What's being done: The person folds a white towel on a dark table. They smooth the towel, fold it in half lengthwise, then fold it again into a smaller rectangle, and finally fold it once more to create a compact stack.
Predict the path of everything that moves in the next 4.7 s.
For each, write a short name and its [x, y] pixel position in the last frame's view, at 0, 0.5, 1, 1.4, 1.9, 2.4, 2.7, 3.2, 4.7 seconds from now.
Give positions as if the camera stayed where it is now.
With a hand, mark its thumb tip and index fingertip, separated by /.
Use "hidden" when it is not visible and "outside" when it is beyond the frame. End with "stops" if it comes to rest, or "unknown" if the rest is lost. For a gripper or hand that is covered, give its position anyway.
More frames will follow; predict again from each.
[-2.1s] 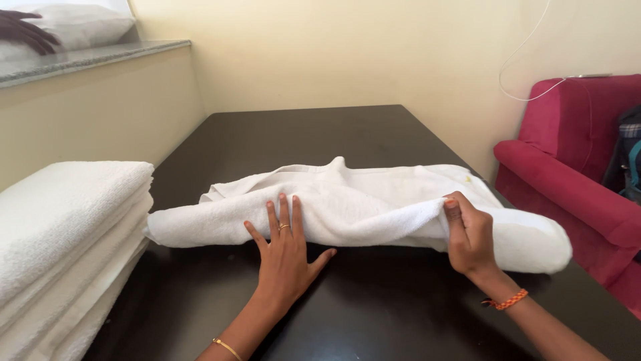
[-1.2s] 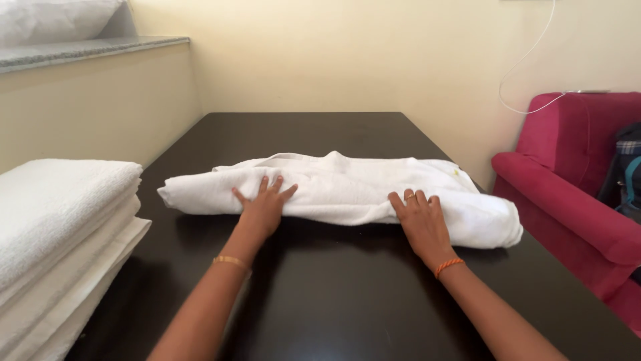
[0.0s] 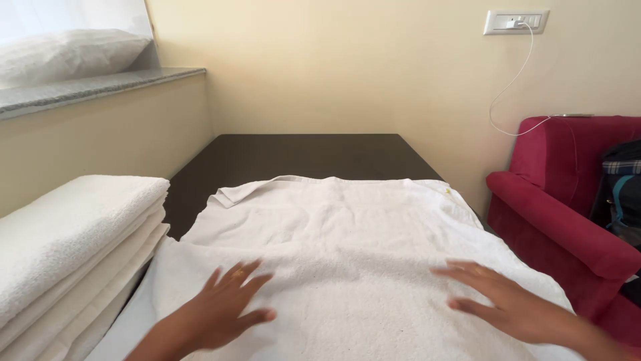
white towel with yellow tag: [351, 266] [342, 247] [333, 245] [336, 247] [330, 264] [327, 290] [322, 295] [325, 295] [346, 267]
left hand: [273, 315]/[268, 278] [296, 267]/[277, 231] [267, 238]/[260, 221] [280, 261]/[273, 240] [286, 345]/[282, 310] outside/[319, 346] outside/[310, 341] outside/[234, 331] outside/[335, 329]
right hand: [449, 304]/[434, 276] [391, 249]/[389, 234] [399, 231]/[406, 216] [376, 244]/[391, 226] [369, 349]/[377, 312] outside/[327, 340] outside/[335, 344] outside/[393, 331] [423, 358]/[421, 317]

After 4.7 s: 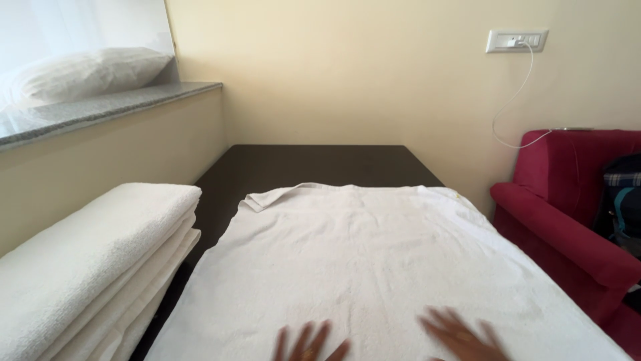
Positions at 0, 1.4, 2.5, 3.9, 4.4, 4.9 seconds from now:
white towel with yellow tag: [359, 271] [349, 273] [349, 261] [352, 277] [352, 277] [359, 270]
left hand: outside/[351, 328] [292, 299]/[281, 277] [270, 257]/[255, 241] [254, 290]/[239, 269] [311, 277]/[298, 255] [306, 252]/[292, 234]
right hand: [432, 358]/[430, 318] [354, 293]/[352, 266] [417, 253]/[425, 237] [442, 282]/[455, 266] [376, 280]/[384, 257] [380, 249]/[387, 232]

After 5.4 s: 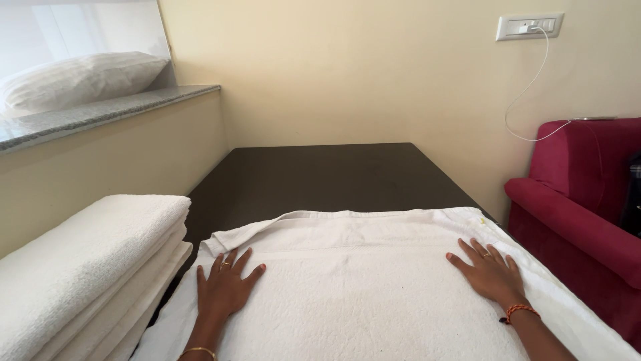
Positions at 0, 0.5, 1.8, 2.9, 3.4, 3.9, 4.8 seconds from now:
white towel with yellow tag: [366, 286] [365, 288] [355, 282] [355, 285] [354, 276] [343, 274] [351, 274]
left hand: [264, 268]/[247, 251] [265, 270]/[250, 251] [212, 223]/[208, 217] [233, 226]/[228, 218] [240, 237]/[225, 231] [224, 213]/[211, 242] [247, 224]/[223, 219]
right hand: [449, 260]/[462, 244] [460, 268]/[471, 250] [496, 228]/[505, 232] [441, 218]/[437, 203] [268, 232]/[277, 220] [251, 204]/[255, 202] [337, 231]/[351, 228]

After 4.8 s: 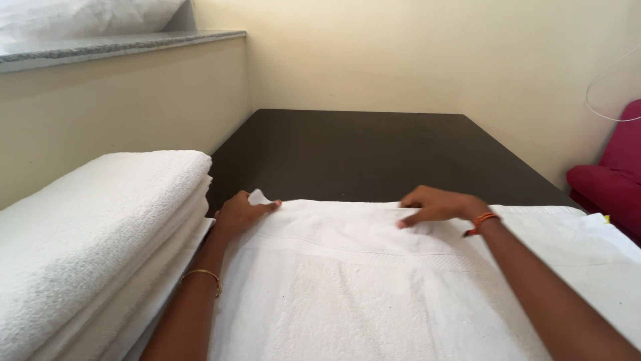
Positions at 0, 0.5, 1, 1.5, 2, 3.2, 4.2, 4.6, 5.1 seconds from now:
white towel with yellow tag: [411, 281] [417, 274] [417, 277] [426, 282] [421, 287] [428, 259] [408, 266] [419, 258] [464, 276]
left hand: [279, 207]/[249, 198] [391, 199]/[382, 179] [406, 209]/[390, 211] [428, 235]/[415, 201] [429, 305]/[425, 238] [356, 265]/[337, 238] [401, 358]/[410, 308] outside/[377, 286] [508, 355]/[436, 299]
right hand: [396, 225]/[412, 221] [418, 211]/[423, 203] [421, 214]/[431, 210] [549, 255]/[553, 217] outside/[551, 321] outside/[562, 318] [504, 262]/[475, 225] [526, 336]/[504, 288] [545, 251]/[514, 221]

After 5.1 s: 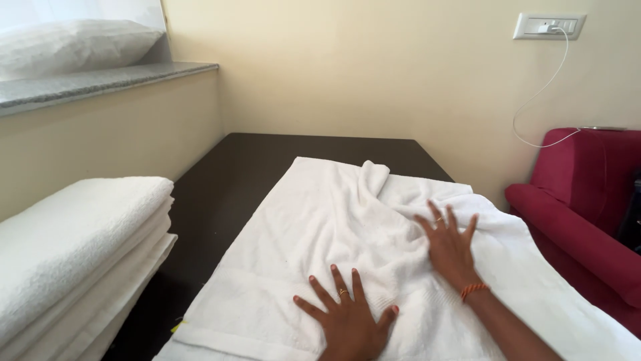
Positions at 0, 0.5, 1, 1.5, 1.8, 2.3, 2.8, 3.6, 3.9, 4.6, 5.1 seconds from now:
white towel with yellow tag: [376, 256] [383, 281] [377, 289] [367, 298] [360, 304] [351, 313] [363, 291] [343, 318] [348, 318] [366, 310] [377, 304]
left hand: [393, 305]/[342, 266] [310, 312]/[295, 278] [250, 356]/[223, 317] outside outside outside/[219, 360] [234, 348]/[239, 317] outside outside outside outside
right hand: [441, 238]/[421, 216] [399, 301]/[405, 269] [359, 324]/[364, 299] outside outside/[191, 355] [203, 357]/[192, 347] outside outside outside outside outside

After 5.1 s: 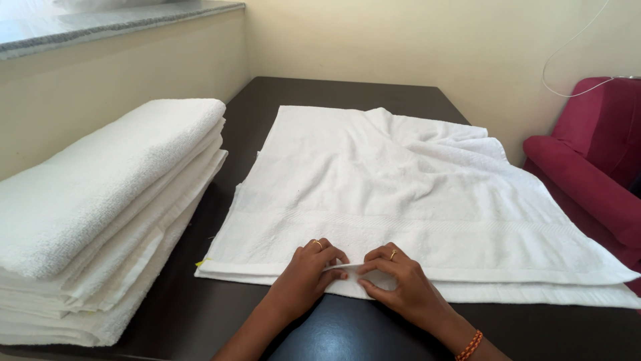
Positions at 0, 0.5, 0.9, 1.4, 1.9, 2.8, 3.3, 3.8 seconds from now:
white towel with yellow tag: [386, 199] [385, 199] [383, 193] [388, 195] [385, 204] [387, 213] [382, 212] [373, 216]
left hand: [346, 277]/[346, 263] [337, 278]/[341, 274] [357, 255]/[363, 244] [364, 254]/[370, 244] [316, 273]/[330, 245] [197, 267]/[214, 257] [298, 355]/[318, 310] outside/[585, 345]
right hand: [363, 285]/[362, 275] [370, 279]/[367, 274] [367, 287]/[359, 268] [368, 231]/[373, 217] [377, 278]/[383, 260] [542, 300]/[551, 280] [613, 293]/[606, 290] [599, 278]/[585, 286]

